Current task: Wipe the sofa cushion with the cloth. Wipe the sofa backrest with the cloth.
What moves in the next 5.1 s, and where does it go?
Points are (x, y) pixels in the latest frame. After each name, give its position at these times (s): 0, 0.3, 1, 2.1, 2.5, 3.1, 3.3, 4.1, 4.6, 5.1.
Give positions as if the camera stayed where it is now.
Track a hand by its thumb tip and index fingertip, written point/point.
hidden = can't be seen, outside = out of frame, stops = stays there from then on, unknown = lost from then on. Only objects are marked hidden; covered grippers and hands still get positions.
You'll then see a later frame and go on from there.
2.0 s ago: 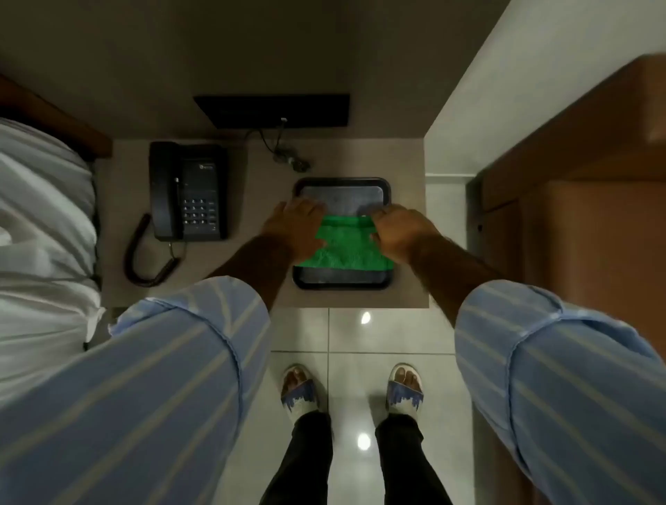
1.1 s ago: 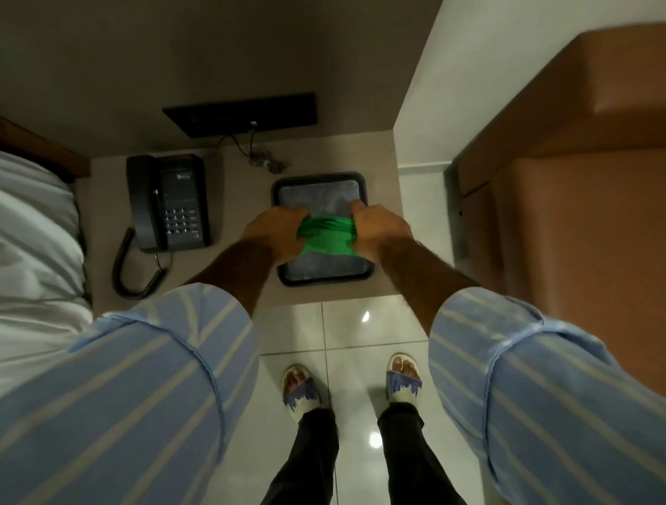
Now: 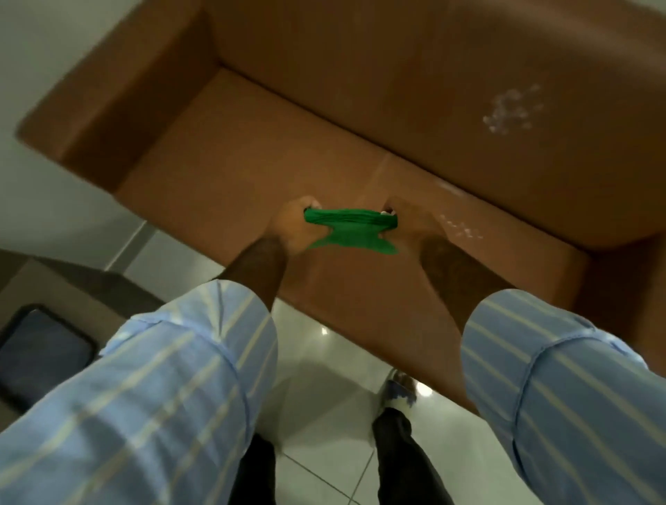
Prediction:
green cloth: (352, 228) (432, 256) (427, 259) (467, 224) (436, 237) (463, 227) (428, 190) (401, 215) (450, 220) (471, 200)
left hand: (326, 235)/(319, 225) (409, 245)/(412, 232) (450, 293)/(429, 252) (476, 256)/(483, 232) (451, 263)/(427, 228) (447, 240)/(464, 221) (428, 209)/(426, 183) (397, 237)/(396, 213) (446, 243)/(448, 215) (465, 201)/(476, 192)
right hand: (384, 238)/(385, 222) (457, 265)/(458, 254) (494, 271)/(515, 259) (497, 274)/(516, 259) (498, 276)/(515, 260) (506, 284)/(516, 264) (505, 284)/(517, 265) (504, 285)/(517, 265) (503, 283)/(516, 264) (532, 229)/(551, 214)

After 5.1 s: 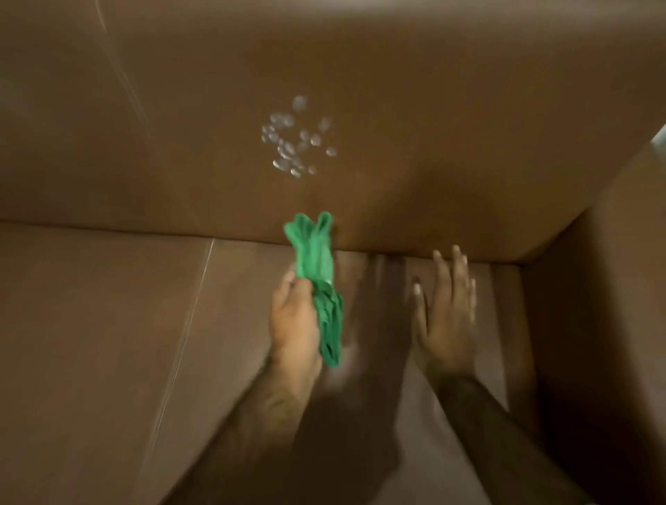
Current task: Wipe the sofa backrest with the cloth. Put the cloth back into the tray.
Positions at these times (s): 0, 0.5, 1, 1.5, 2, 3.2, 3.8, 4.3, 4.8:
green cloth: (317, 281) (234, 98) (227, 110) (255, 162) (275, 185) (288, 150) (348, 360) (324, 385) outside
left hand: (309, 285)/(319, 265) (261, 125)/(230, 107) (243, 140)/(225, 125) (270, 177)/(251, 170) (290, 197)/(273, 186) (305, 179)/(275, 155) (351, 390)/(354, 362) (301, 381)/(289, 370) outside
right hand: (420, 286)/(437, 252) (438, 76)/(480, 7) (438, 77)/(479, 9) (435, 79)/(477, 10) (435, 78)/(477, 11) (437, 77)/(477, 12) (370, 318)/(377, 300) (346, 368)/(355, 356) outside

